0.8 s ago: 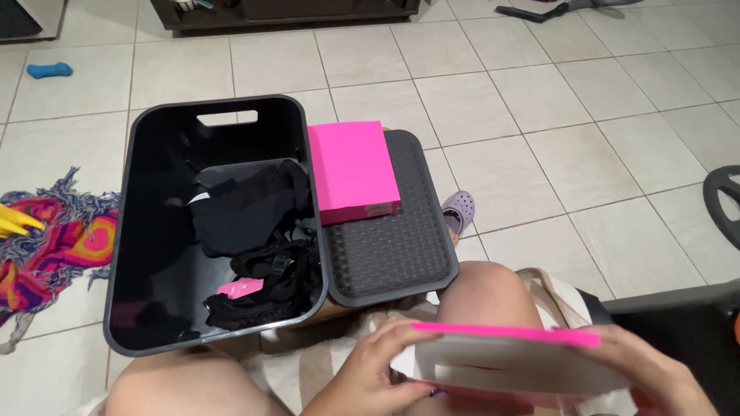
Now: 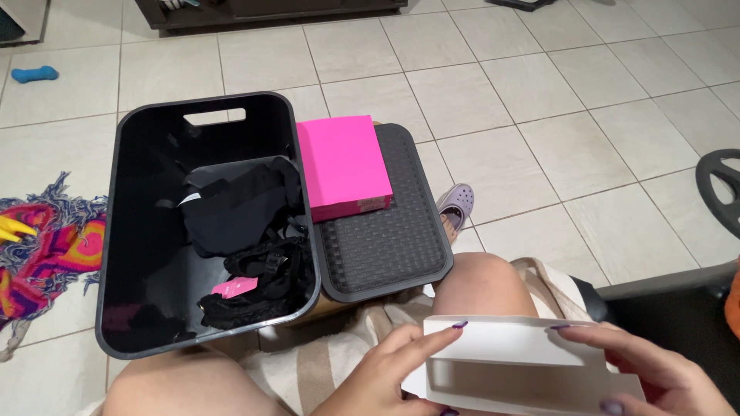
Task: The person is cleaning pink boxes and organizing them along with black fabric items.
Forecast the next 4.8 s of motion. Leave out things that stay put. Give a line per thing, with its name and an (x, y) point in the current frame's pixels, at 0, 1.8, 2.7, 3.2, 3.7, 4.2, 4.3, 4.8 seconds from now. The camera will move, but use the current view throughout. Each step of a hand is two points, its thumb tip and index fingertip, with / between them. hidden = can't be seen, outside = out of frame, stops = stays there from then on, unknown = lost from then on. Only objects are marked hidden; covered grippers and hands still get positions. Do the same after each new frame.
pink brigitte box with open flap: (520, 367) (399, 278) (363, 143) (357, 146) stops
plain black fabric garment: (238, 211) (238, 211) (238, 211) (238, 211) (268, 209) (269, 210) (265, 212) (217, 220)
left hand: (445, 406)/(456, 330) (379, 330)/(384, 325) (160, 297)/(118, 285) (147, 257)/(115, 218) (275, 182)/(261, 170) (272, 214)/(261, 195) (264, 214)/(259, 198) (190, 131)/(203, 110)

